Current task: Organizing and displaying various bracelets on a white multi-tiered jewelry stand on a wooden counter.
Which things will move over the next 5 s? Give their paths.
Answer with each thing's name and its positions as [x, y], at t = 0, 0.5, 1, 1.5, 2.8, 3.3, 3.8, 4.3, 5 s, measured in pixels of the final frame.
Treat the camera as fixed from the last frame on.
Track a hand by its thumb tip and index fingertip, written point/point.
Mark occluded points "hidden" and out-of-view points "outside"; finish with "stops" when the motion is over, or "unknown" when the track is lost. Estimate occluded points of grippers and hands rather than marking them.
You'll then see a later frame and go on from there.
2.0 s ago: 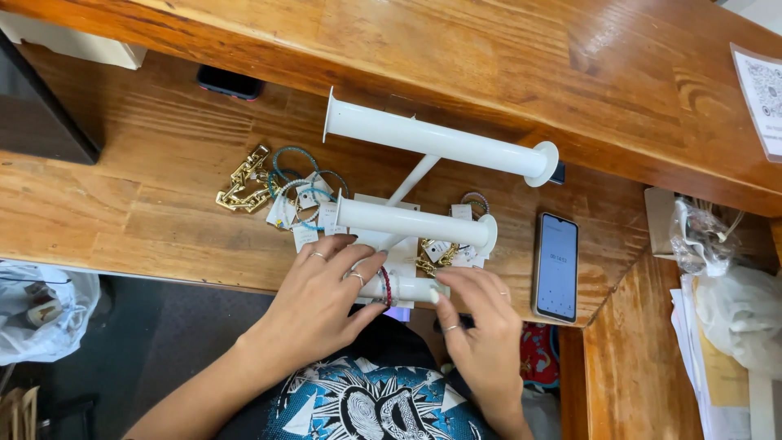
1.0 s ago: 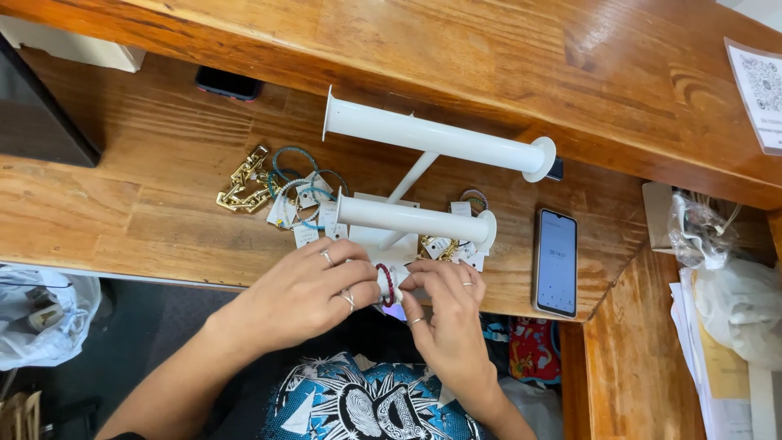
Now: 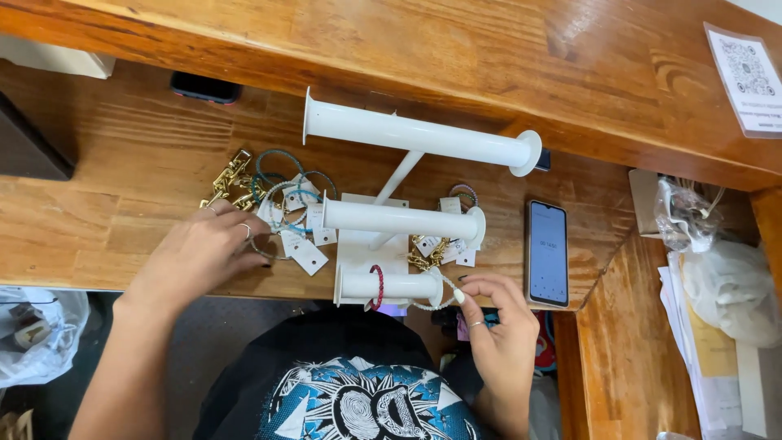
red beaded bracelet: [378, 286] [374, 294] [356, 283] [298, 268] [302, 253] stops
white braided bracelet: [437, 291] hidden hidden hidden [524, 177] [501, 170] [471, 162] stops
turquoise and silver bracelet: [297, 211] [297, 211] [297, 211] [297, 211] [297, 211] [289, 177] [281, 144] [314, 141] [348, 138]
left hand: [261, 263]/[260, 238] [389, 330]/[387, 271] [346, 290]/[356, 275] [299, 278]/[296, 253] [275, 215]/[283, 198] [284, 204]/[294, 202] [276, 144]/[281, 120] [303, 127]/[328, 106] [355, 203]/[396, 184]
right hand: [462, 295]/[462, 294] [450, 250]/[448, 245] [486, 244]/[486, 243] [451, 250]/[456, 235] [550, 139]/[555, 136] [521, 167]/[524, 162] [467, 255]/[475, 226] [456, 276]/[460, 247] [495, 256]/[492, 245]

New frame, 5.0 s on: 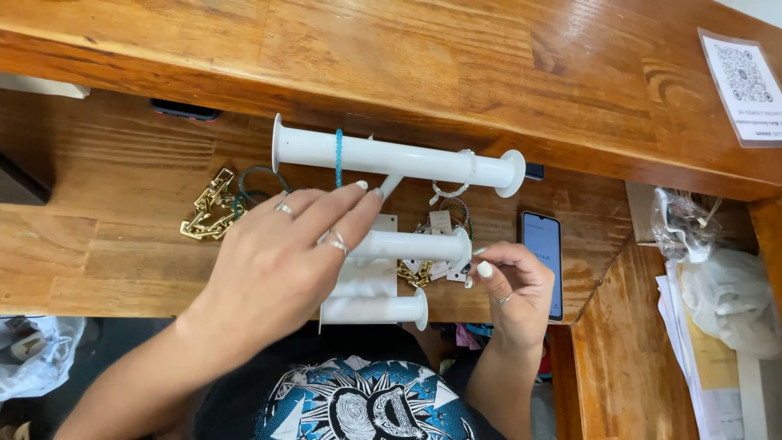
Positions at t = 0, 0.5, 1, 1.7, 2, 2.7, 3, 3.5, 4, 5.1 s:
red beaded bracelet: [284, 268] [284, 268] [292, 264] [279, 235] [307, 210] [336, 235] [368, 244] stops
gold chain bracelet: [414, 274] [414, 274] [420, 266] [429, 253] [421, 245] stops
pale blue beaded bracelet: hidden hidden hidden hidden hidden hidden hidden hidden [263, 232] [294, 243]
left hand: [332, 220]/[374, 200] [281, 268]/[267, 241] [274, 258]/[266, 244] [265, 245]/[265, 217] [281, 217]/[273, 204] [331, 262]/[329, 266] [353, 274]/[353, 283] [259, 295]/[256, 300] [248, 231]/[249, 222] [267, 255]/[280, 248]
right hand: [484, 267]/[481, 257] [435, 256]/[450, 236] [469, 246]/[470, 235] [439, 278]/[443, 274] [439, 288]/[441, 277] [498, 245]/[498, 246] [459, 247]/[458, 237] [470, 248]/[470, 244] [461, 253]/[464, 255] [482, 269]/[485, 273]

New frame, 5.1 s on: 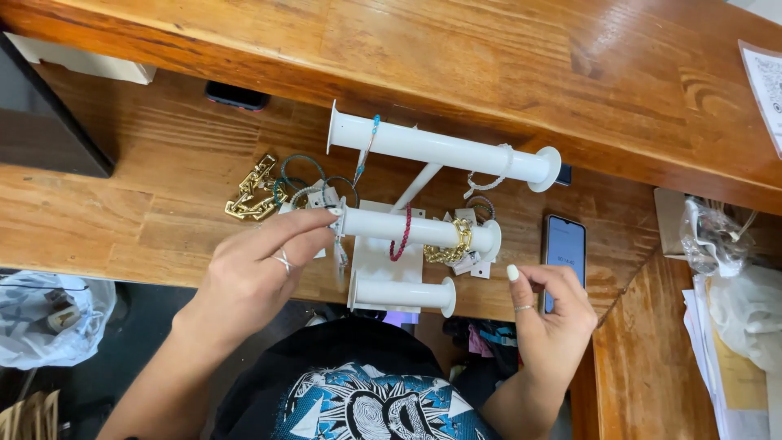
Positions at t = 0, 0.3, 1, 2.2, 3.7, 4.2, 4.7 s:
pale blue beaded bracelet: [338, 232] [363, 235] [369, 226] stops
white beaded bracelet: [307, 203] [307, 203] [307, 203] [310, 204] [339, 216] [361, 233] [364, 231]
silver link bracelet: hidden hidden hidden hidden [503, 251] [487, 240] [477, 246]
left hand: [316, 240]/[328, 234] [343, 231]/[362, 230] [334, 288]/[345, 280] [311, 194]/[305, 187] [335, 217]/[354, 213] [351, 235]/[370, 224] [351, 243]/[367, 189]
right hand: [513, 271]/[514, 275] [507, 253]/[507, 254] [475, 265]/[476, 243] [478, 287]/[478, 284] [502, 251]/[499, 241] [502, 258]/[502, 256] [477, 276]/[478, 275]

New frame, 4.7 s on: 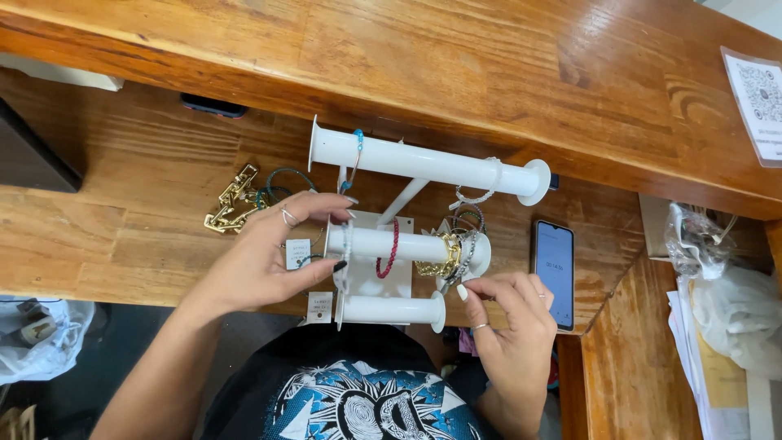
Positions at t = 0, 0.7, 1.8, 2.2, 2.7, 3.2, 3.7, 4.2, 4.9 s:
grey-blue beaded bracelet: [315, 269] [315, 269] [315, 269] [320, 277] [335, 292] [359, 321] [365, 314] stops
white beaded bracelet: [348, 248] [367, 250] stops
yellow-green beaded bracelet: hidden hidden [450, 289] [439, 304] [419, 309] [422, 316] stops
left hand: [335, 262]/[350, 206] [289, 284]/[283, 272] [306, 289]/[290, 270] [310, 322]/[311, 291] [298, 293]/[306, 280] [318, 335]/[335, 332] [337, 337]/[342, 327] [301, 280]/[285, 279] [307, 260]/[303, 242]
right hand: [465, 291]/[466, 290] [497, 263]/[497, 257] [461, 303]/[459, 302] [443, 326]/[445, 325] [442, 333]/[438, 321] [466, 317]/[464, 307] [490, 265]/[485, 253] [468, 265]/[468, 256] [513, 255]/[512, 255]

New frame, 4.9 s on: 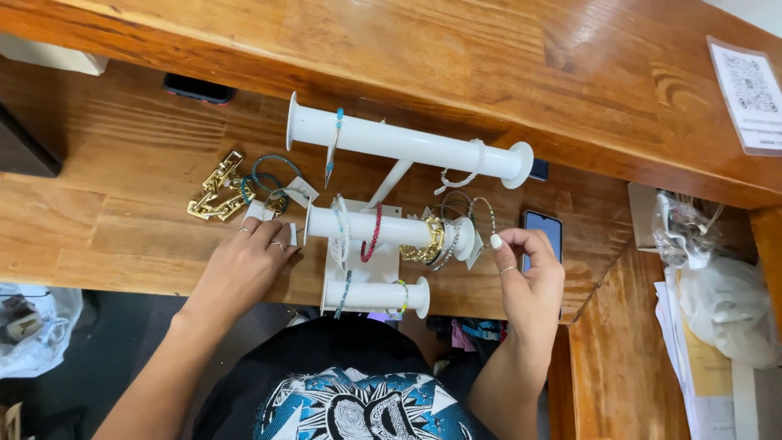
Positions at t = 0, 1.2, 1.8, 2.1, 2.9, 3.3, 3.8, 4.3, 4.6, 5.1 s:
thin silver beaded bracelet: [481, 222] [458, 239] stops
light aqua beaded bracelet: [293, 235] [314, 218] [329, 233] stops
pink beaded bracelet: [456, 204] [456, 204] [456, 204] [460, 208] [517, 158] [503, 176] [478, 174] stops
teal beaded bracelet: [276, 175] [276, 175] [276, 175] [276, 175] [276, 175] [276, 175] [284, 174] [277, 157] [262, 131] [309, 142]
left hand: [292, 248]/[288, 229] [260, 245]/[279, 239] [303, 264]/[313, 258] [305, 251]/[311, 248] [271, 243]/[278, 235] [251, 229]/[254, 212] [263, 163]/[262, 147] [249, 154]/[259, 148] [227, 140]/[245, 138] [279, 105]/[307, 109]
right hand: [498, 239]/[496, 240] [477, 270]/[480, 276] [486, 234]/[483, 230] [464, 222]/[461, 218] [546, 147]/[544, 145] [525, 181]/[522, 175] [506, 232]/[509, 235] [528, 252]/[529, 254] [518, 248]/[520, 251] [509, 251]/[511, 251]

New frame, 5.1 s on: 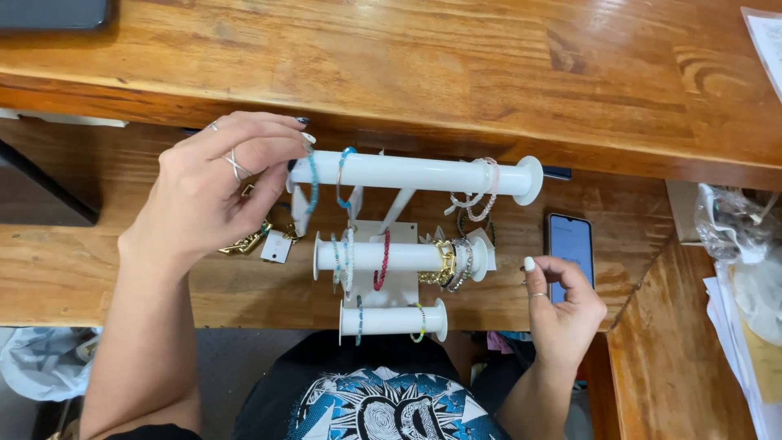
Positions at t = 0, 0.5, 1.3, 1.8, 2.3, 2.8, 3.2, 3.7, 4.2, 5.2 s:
black beaded bracelet: [474, 225] [486, 229] [483, 227] [486, 250] [458, 259] [447, 266] stops
dark teal beaded bracelet: [283, 221] [283, 221] [283, 221] [283, 221] [283, 221] [290, 218] [284, 219] [326, 257] stops
left hand: [277, 150]/[304, 152] [317, 314]/[315, 290] [308, 315]/[326, 305] [448, 290]/[474, 266] [256, 226]/[260, 222] [284, 203]/[256, 201] [287, 209]/[281, 212] [331, 271]/[322, 272] [324, 271]/[326, 257] [276, 357]/[280, 347]
right hand: [532, 263]/[534, 262] [507, 242]/[505, 237] [509, 223]/[509, 225] [506, 251]/[509, 253] [476, 274]/[480, 275] [504, 280]/[509, 277] [520, 284]/[525, 283] [522, 276]/[526, 276] [517, 249]/[518, 252] [497, 253]/[491, 246]

